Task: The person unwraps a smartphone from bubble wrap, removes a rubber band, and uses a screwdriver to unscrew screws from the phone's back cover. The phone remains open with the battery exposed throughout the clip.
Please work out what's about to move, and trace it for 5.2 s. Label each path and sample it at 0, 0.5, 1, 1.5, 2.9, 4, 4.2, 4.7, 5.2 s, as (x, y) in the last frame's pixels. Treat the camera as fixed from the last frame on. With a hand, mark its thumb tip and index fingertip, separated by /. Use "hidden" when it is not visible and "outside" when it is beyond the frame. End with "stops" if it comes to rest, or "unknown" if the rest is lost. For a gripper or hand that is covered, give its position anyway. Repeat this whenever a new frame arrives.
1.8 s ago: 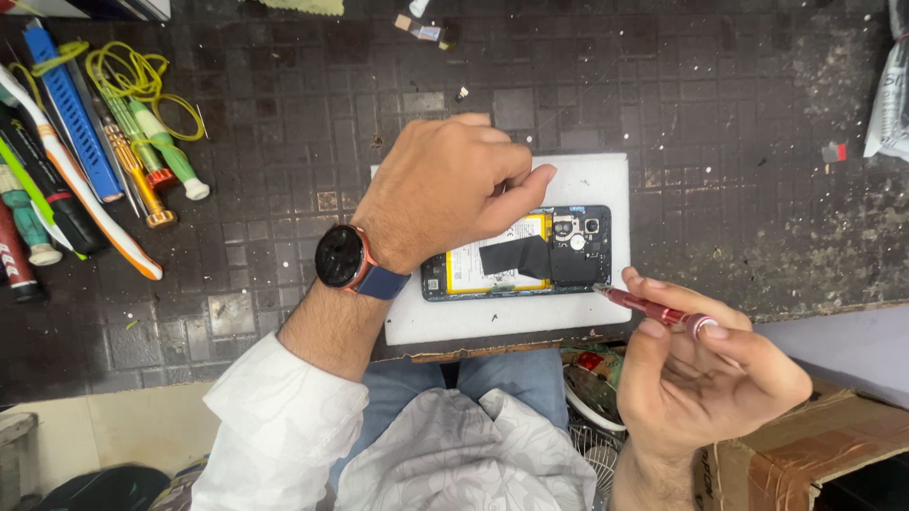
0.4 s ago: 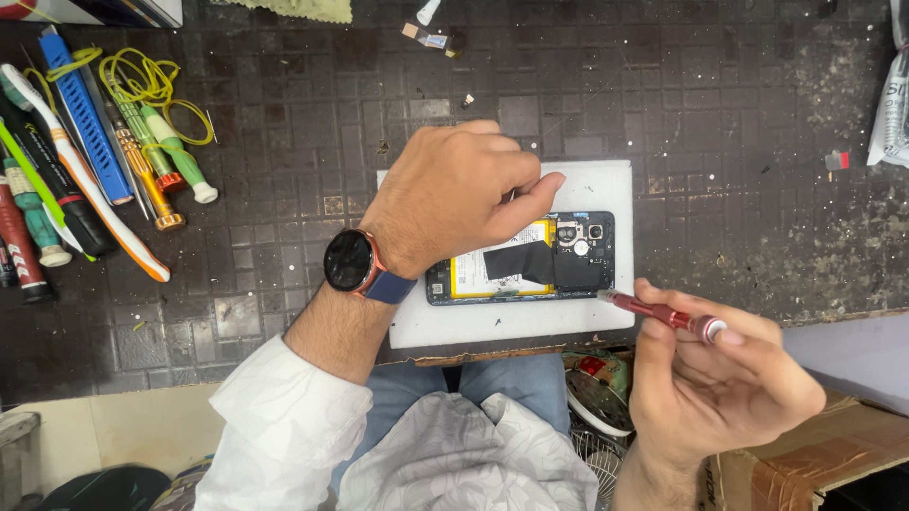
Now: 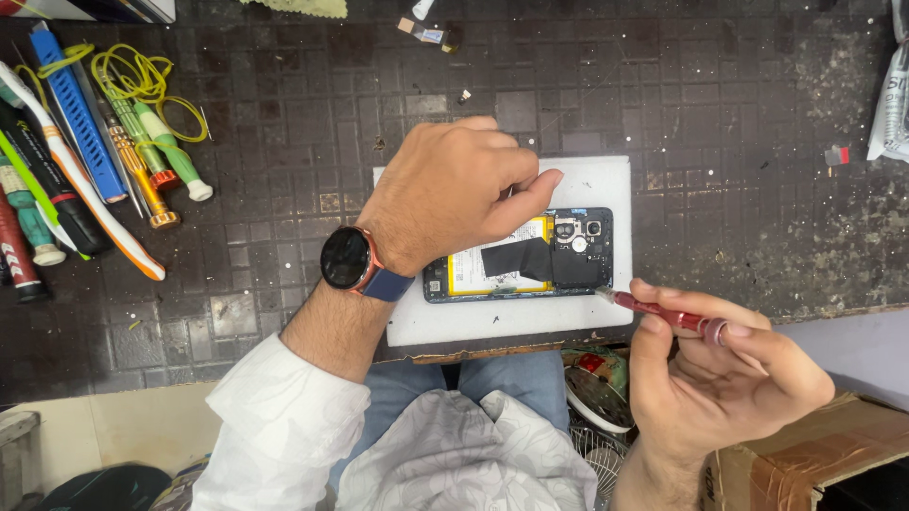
red metal precision screwdriver: (665, 315) (673, 310) (693, 283) (694, 263) (647, 269) (625, 282) (629, 275) (634, 284) (635, 297)
left hand: (553, 180)/(515, 195) (552, 182)/(514, 197) (580, 269)/(581, 208) (576, 255)/(570, 247) (501, 131)/(497, 118) (529, 163)/(523, 160) (534, 171)/(525, 169) (555, 278)/(554, 201) (535, 290)/(553, 217)
right hand: (655, 303)/(740, 328) (664, 302)/(736, 325) (696, 284)/(786, 295) (696, 263)/(798, 273) (637, 267)/(703, 274) (625, 283)/(672, 289) (634, 279)/(666, 285) (648, 291)/(674, 286) (638, 304)/(674, 299)

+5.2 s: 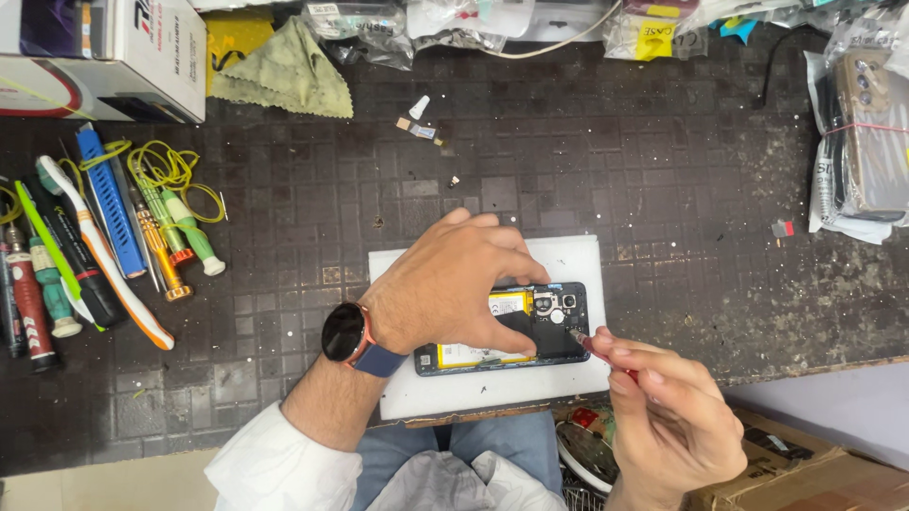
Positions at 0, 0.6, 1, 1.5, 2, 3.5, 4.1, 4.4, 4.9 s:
red metal precision screwdriver: (614, 361) (616, 373) (622, 366) (611, 365) (623, 368) (603, 348) (627, 361) (622, 356) (626, 341)
left hand: (525, 355)/(538, 288) (523, 368)/(535, 302) (524, 368)/(537, 298) (527, 365)/(531, 301) (533, 364)/(531, 301) (526, 322)/(517, 289) (525, 325)/(517, 297) (523, 323)/(516, 295) (532, 307)/(523, 263)
right hand: (617, 367)/(646, 363) (617, 380)/(669, 379) (636, 370)/(677, 357) (603, 368)/(659, 370) (622, 367)/(666, 365) (595, 353)/(647, 342) (627, 362)/(695, 372) (636, 358)/(680, 358) (625, 334)/(689, 340)

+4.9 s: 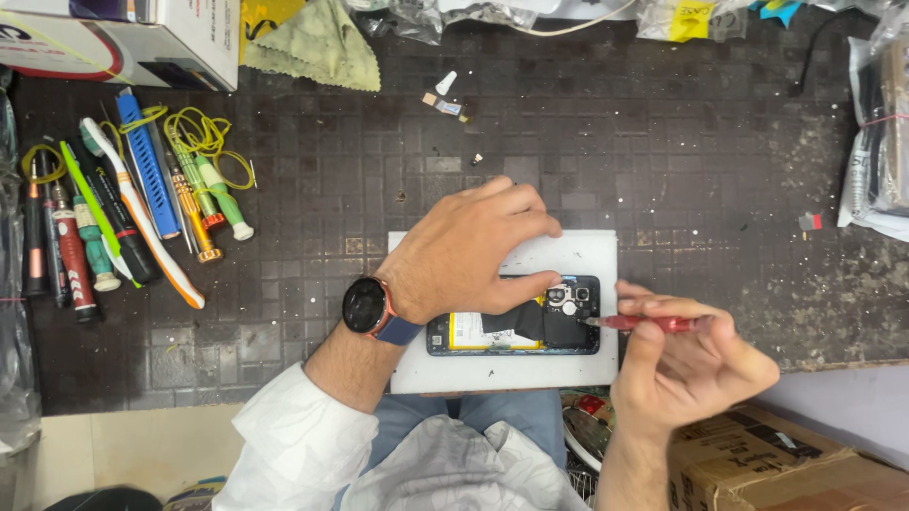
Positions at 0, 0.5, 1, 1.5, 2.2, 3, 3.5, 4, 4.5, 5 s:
red metal precision screwdriver: (648, 324) (602, 310) (570, 325) (561, 330) (562, 333) (554, 330) (566, 334) stops
left hand: (554, 284)/(547, 240) (516, 269)/(508, 231) (494, 261)/(483, 234) stops
right hand: (648, 317)/(714, 325) (594, 302)/(653, 301) (555, 327)/(613, 319) (545, 342)/(591, 331) (557, 336)/(608, 332) (555, 336)/(596, 332) (565, 336)/(618, 345) (565, 339)/(607, 341) stops

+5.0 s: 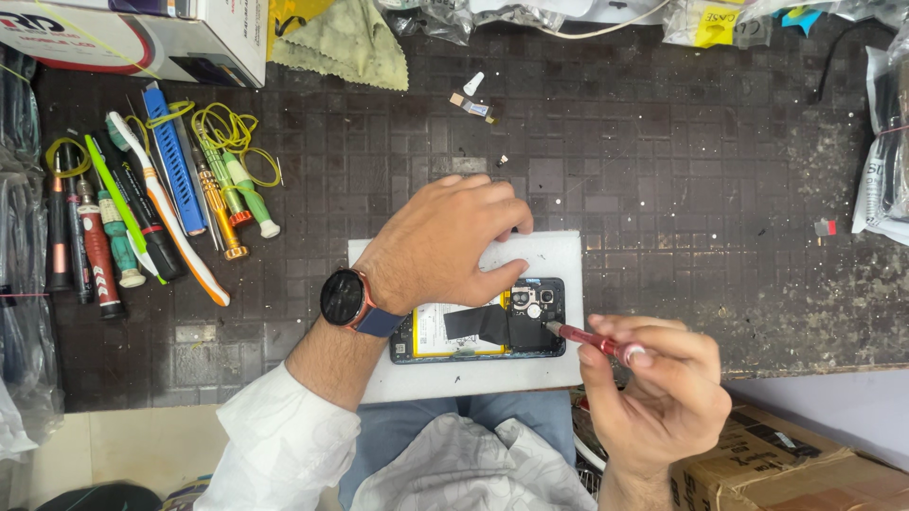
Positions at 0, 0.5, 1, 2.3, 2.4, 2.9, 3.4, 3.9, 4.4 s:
red metal precision screwdriver: (595, 341) (596, 343) (602, 343) (645, 290) (649, 285) (654, 313) (640, 317) (605, 325) (617, 332)
right hand: (590, 343)/(644, 348) (596, 343)/(653, 350) (601, 347)/(659, 353) (662, 285)/(727, 290) (665, 281)/(729, 286) (666, 306)/(722, 320) (646, 313)/(701, 326) (598, 328)/(645, 329) (620, 334)/(657, 330)

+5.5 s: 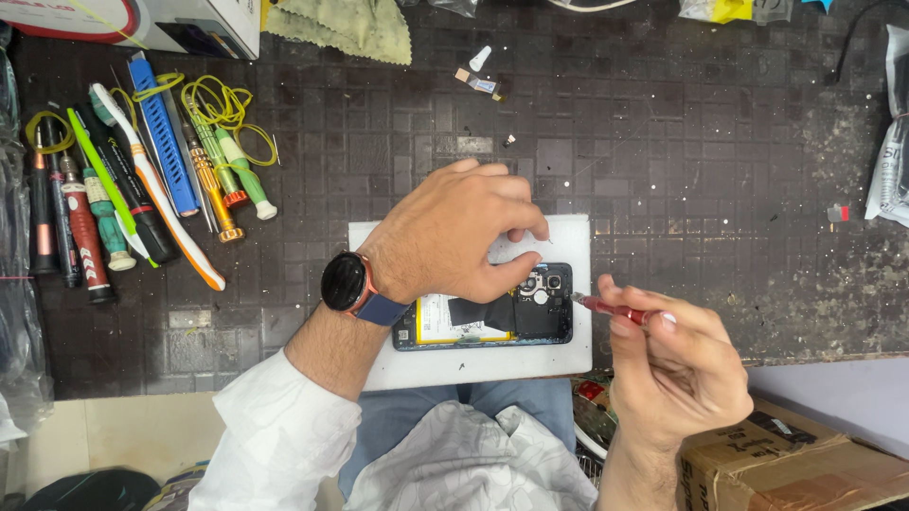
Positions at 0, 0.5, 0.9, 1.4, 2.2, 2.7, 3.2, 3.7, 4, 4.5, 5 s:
red metal precision screwdriver: (619, 311) (620, 315) (627, 305) (626, 304) (760, 367) hidden hidden hidden hidden hidden (672, 322)
left hand: (531, 266)/(532, 246) (529, 267)/(532, 247) (530, 265)/(534, 240) (527, 264)/(534, 242) (533, 453)/(519, 391) outside outside outside outside (616, 222)/(619, 211) (563, 188)/(566, 176)
right hand: (627, 309)/(656, 310) (616, 314)/(664, 318) (627, 304)/(649, 311) (632, 310)/(662, 294) (648, 323)/(688, 323) (629, 340)/(669, 334) (613, 311)/(653, 297) (627, 315)/(667, 296) (632, 312)/(672, 292) (869, 327)/(881, 279) (637, 315)/(728, 284)

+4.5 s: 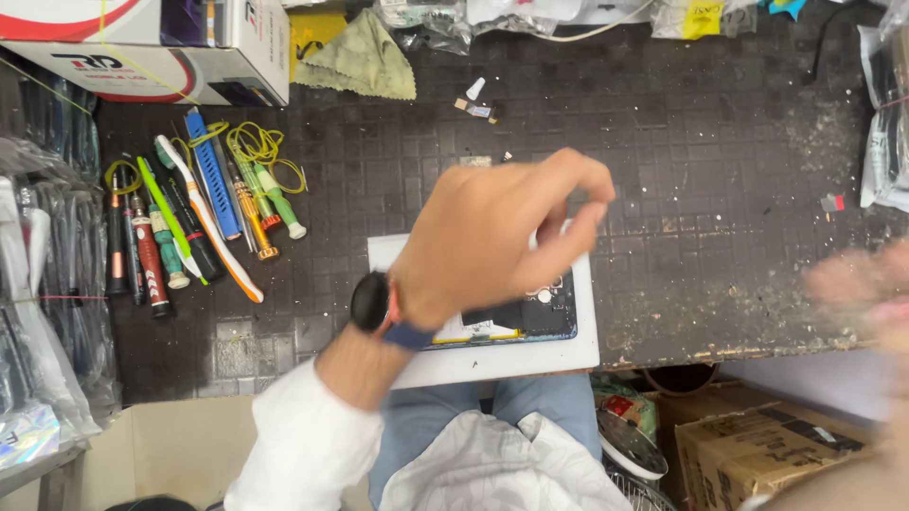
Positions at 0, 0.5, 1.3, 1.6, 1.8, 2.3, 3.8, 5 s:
red metal precision screwdriver: hidden (678, 316) (644, 304) (608, 296) (610, 296) (597, 292) (628, 304) (628, 298)
left hand: (591, 215)/(592, 204) (559, 197)/(561, 187) (554, 202)/(555, 194) (556, 200)/(556, 192) (551, 202)/(549, 195) (552, 204)/(549, 197) stops
right hand: (850, 297)/(861, 252) (643, 312)/(729, 275) (611, 294)/(687, 277) (601, 293)/(628, 274) (606, 292)/(631, 266) (608, 300)/(617, 280) (627, 303)/(681, 308) (623, 299)/(689, 300)

